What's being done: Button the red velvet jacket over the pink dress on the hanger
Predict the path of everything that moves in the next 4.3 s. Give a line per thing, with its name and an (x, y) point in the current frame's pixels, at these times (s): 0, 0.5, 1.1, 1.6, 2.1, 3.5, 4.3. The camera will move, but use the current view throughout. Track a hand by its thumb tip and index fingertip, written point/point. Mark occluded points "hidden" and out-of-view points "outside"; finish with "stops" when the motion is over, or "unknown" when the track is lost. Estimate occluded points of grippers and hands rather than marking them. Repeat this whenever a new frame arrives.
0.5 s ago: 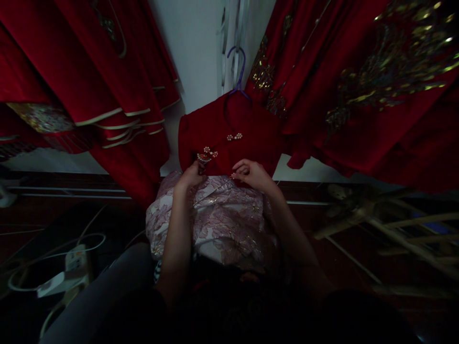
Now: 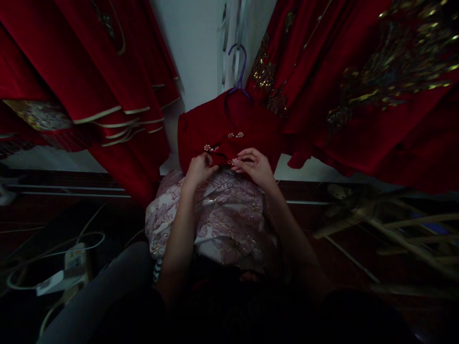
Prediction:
left hand: (216, 168)/(213, 165) (218, 174)/(217, 166) (222, 175)/(219, 174) (219, 174)/(217, 173) (218, 178)/(223, 175) (225, 174)/(221, 169) (214, 149)/(216, 147)
right hand: (234, 162)/(239, 157) (224, 171)/(224, 169) (225, 171)/(225, 169) (223, 173)/(226, 168) (222, 175)/(227, 168) (226, 174)/(227, 169) (223, 178)/(226, 172)

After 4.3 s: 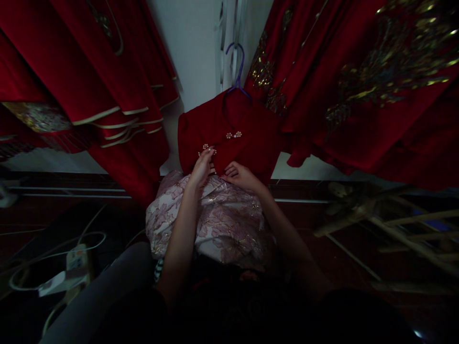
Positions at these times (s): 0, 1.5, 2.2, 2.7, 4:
red velvet jacket: (229, 138) (228, 138) (234, 143) (236, 144) (233, 123)
left hand: (213, 149)/(215, 147) (209, 150)/(211, 154) (237, 139)/(234, 134) (237, 136)/(239, 133) (215, 131)/(211, 132)
right hand: (223, 178)/(226, 172) (225, 182)/(227, 177) (251, 187)/(251, 180) (252, 175)/(253, 171) (252, 122)/(264, 116)

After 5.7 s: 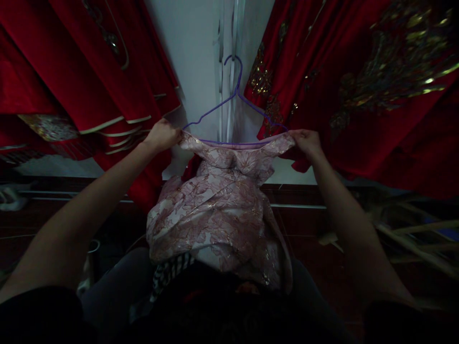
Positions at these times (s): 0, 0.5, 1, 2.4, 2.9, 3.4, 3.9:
left hand: (180, 136)/(177, 138) (224, 151)/(223, 150) (226, 161)/(227, 159) (181, 139)/(182, 141) (182, 131)/(185, 133) (178, 121)/(184, 133) (193, 163)/(192, 158)
right hand: (290, 133)/(287, 133) (262, 156)/(259, 158) (287, 145)/(285, 144) (280, 106)/(279, 105) (277, 109)/(276, 108) (268, 114)/(267, 113) (266, 115)/(267, 115)

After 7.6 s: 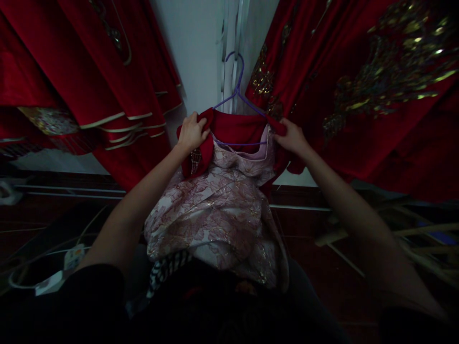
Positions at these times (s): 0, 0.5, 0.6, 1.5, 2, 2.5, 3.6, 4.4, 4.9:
red velvet jacket: (228, 131) (230, 128) (230, 128) (231, 138) (230, 138) (231, 136) (232, 142) stops
left hand: (209, 129)/(209, 123) (210, 129)/(207, 126) (213, 130)/(209, 127) (223, 153)/(222, 147) (228, 151)/(229, 150) (230, 152)/(232, 151) (245, 175)/(241, 170) (225, 164)/(222, 166) (220, 166)/(222, 168)
right hand: (271, 135)/(274, 130) (234, 139)/(233, 131) (236, 141)/(238, 137) (229, 147)/(233, 144) (231, 147)/(232, 146) (232, 148)/(235, 143) (260, 167)/(259, 167) (246, 161)/(246, 159) (229, 174)/(233, 170)

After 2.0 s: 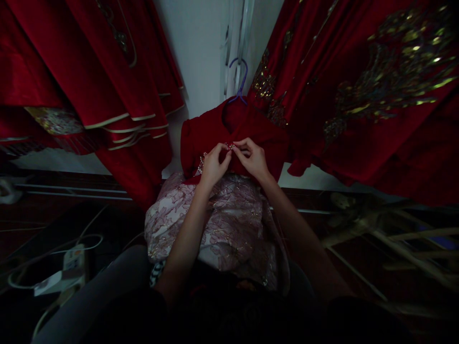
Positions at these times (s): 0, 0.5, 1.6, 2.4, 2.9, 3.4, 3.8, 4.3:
left hand: (230, 153)/(231, 151) (233, 153)/(234, 153) (247, 177)/(242, 172) (227, 165)/(224, 168) (222, 167)/(224, 169) (210, 165)/(205, 158) (208, 163)/(206, 157) (209, 159)/(207, 157)
right hand: (234, 148)/(235, 147) (235, 150)/(238, 145) (262, 168)/(261, 169) (248, 162)/(248, 161) (232, 176)/(236, 172) (240, 169)/(242, 163) (218, 160)/(218, 156) (212, 158)/(210, 156)

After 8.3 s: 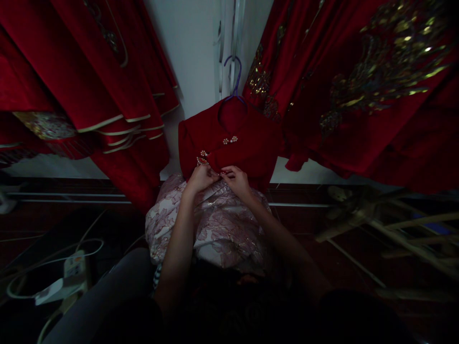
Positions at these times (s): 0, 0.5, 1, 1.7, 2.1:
left hand: (218, 177)/(216, 177) (217, 178)/(217, 176) (216, 177)/(212, 173) (220, 177)/(217, 173) (221, 173)/(215, 164)

